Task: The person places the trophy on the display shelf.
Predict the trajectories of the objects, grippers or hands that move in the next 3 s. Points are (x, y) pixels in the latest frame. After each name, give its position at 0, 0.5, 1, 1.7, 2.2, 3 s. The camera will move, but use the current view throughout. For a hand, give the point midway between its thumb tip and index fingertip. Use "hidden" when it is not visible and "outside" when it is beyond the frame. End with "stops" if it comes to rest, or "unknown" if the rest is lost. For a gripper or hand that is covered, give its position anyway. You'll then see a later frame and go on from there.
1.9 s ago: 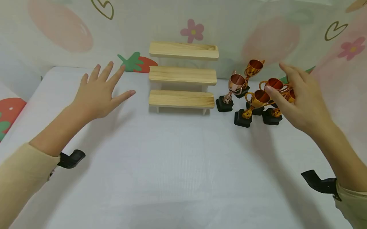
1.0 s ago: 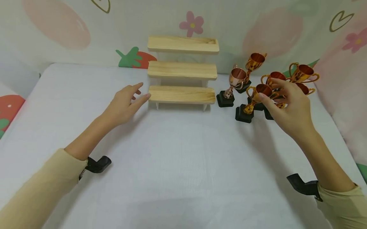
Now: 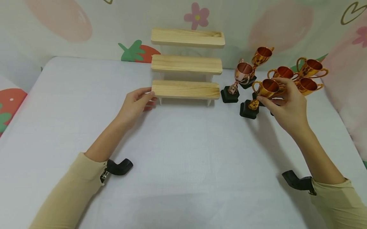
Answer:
gold trophy with black base: (259, 98) (258, 96) (251, 94) (245, 86) (238, 74) (222, 48)
right hand: (257, 91) (257, 89) (250, 87) (245, 80) (236, 67) (222, 39)

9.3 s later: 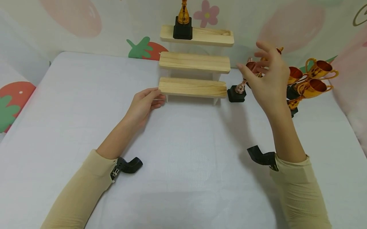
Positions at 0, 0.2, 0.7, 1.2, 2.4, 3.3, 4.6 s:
rose-copper trophy with black base: (244, 82) (244, 82) (244, 82) (244, 82) (243, 82) (238, 81) (247, 74)
right hand: (240, 58) (243, 59) (246, 64) (244, 70) (243, 71) (239, 72) (247, 61)

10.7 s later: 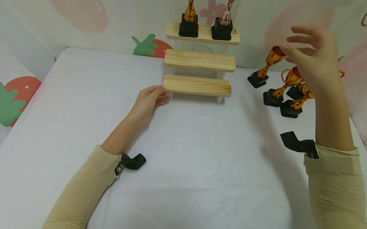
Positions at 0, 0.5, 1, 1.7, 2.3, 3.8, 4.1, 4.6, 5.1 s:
orange-gold trophy with black base: (285, 87) (285, 87) (285, 87) (285, 87) (285, 87) (283, 85) (283, 84) (279, 82) (271, 82)
right hand: (277, 43) (284, 56) (289, 64) (292, 69) (292, 73) (284, 75) (284, 74) (279, 72) (270, 73)

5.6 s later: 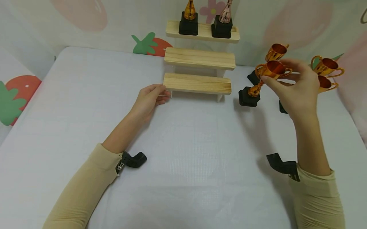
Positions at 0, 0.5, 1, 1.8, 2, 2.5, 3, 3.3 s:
orange-gold trophy with black base: (261, 83) (258, 84) (257, 79) (250, 63) (247, 59) (237, 49) (225, 43) (216, 39)
right hand: (262, 72) (259, 73) (258, 68) (252, 50) (249, 45) (239, 33) (226, 24) (216, 21)

